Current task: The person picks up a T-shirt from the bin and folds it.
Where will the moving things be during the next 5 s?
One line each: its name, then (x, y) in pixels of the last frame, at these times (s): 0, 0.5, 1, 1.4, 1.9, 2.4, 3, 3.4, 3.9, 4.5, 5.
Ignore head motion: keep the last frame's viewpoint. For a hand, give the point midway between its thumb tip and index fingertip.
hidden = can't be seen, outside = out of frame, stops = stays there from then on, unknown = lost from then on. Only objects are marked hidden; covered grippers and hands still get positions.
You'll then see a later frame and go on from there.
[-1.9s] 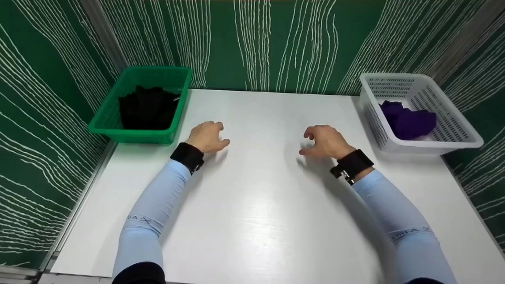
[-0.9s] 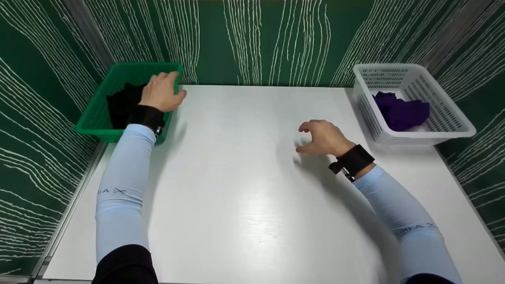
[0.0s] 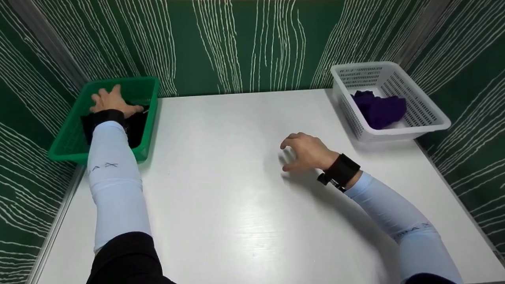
black T-shirt: (133, 126) (118, 118) (120, 120) (122, 120) (124, 112) (129, 91) (174, 73) (194, 104) (216, 124) (217, 127) (231, 132)
left hand: (140, 95) (144, 120) (129, 127) (122, 118) (116, 89) (124, 62) (180, 56) (227, 90) (243, 117) (219, 122) (226, 125)
right hand: (293, 158) (289, 161) (292, 163) (291, 152) (292, 147) (290, 147) (288, 149) (282, 148) (277, 154) (265, 142) (267, 128)

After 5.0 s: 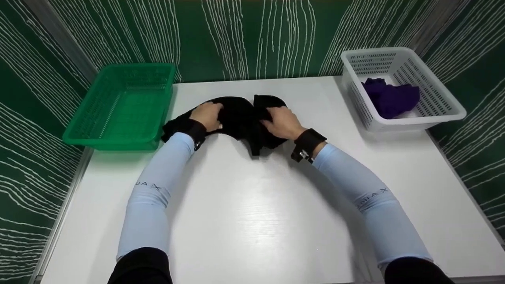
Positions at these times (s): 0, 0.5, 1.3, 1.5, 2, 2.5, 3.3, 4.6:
black T-shirt: (237, 121) (239, 124) (243, 121) (249, 129) (262, 122) (270, 124) (264, 125) (262, 129)
left hand: (231, 112) (209, 99) (241, 128) (256, 133) (248, 124) (237, 133) (204, 120) (209, 139)
right hand: (273, 117) (306, 84) (275, 108) (270, 121) (293, 116) (312, 113) (315, 118) (323, 114)

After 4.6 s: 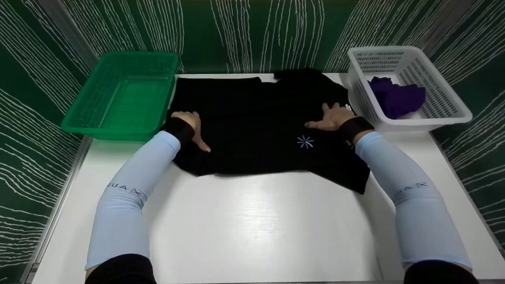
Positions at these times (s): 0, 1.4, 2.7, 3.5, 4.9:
left hand: (210, 132) (204, 164) (223, 111) (228, 100) (217, 181)
right hand: (326, 112) (353, 167) (322, 127) (317, 107) (350, 189)

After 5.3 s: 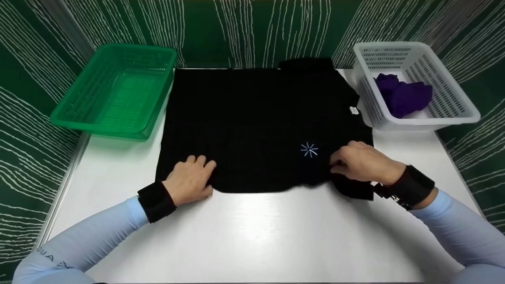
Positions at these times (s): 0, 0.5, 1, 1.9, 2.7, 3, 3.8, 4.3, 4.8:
black T-shirt: (264, 129) (265, 129) (265, 117) (266, 122) (265, 116) stops
left hand: (219, 175) (212, 166) (186, 152) (178, 137) (203, 144) (207, 149) (239, 142) (271, 144) (235, 138)
right hand: (344, 173) (347, 180) (344, 149) (355, 131) (352, 132) (368, 139) (323, 131) (298, 133) (324, 134)

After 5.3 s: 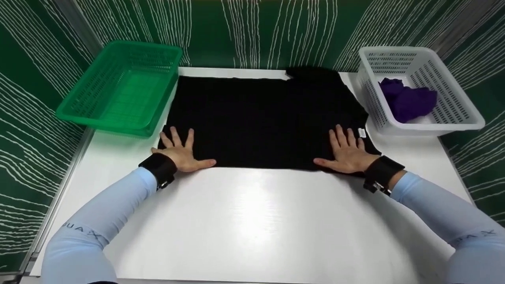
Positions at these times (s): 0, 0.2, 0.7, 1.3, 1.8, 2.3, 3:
black T-shirt: (267, 122) (268, 128) (266, 139) stops
left hand: (215, 144) (213, 151) (212, 150) (208, 96) (209, 99) (216, 102) (207, 105)
right hand: (333, 143) (333, 150) (335, 148) (344, 96) (346, 93) (336, 87) (351, 80)

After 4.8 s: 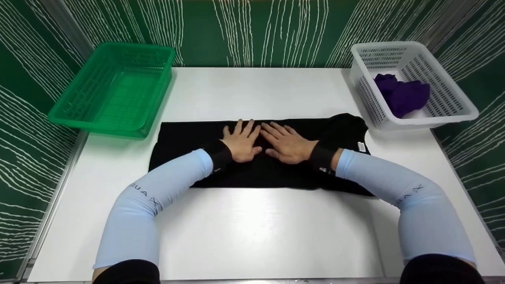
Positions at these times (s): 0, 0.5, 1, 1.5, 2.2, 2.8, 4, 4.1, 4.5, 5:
black T-shirt: (264, 155) (265, 154) (264, 153) (265, 152) (264, 152) (264, 152) (263, 150) (265, 149) (272, 147) (271, 147)
left hand: (270, 135) (222, 125) (218, 125) (217, 125) (252, 133) (213, 129) (269, 169) (279, 172) (295, 167) (290, 183)
right hand: (275, 138) (324, 128) (358, 122) (360, 131) (300, 127) (338, 124) (284, 113) (280, 111) (275, 105) (278, 114)

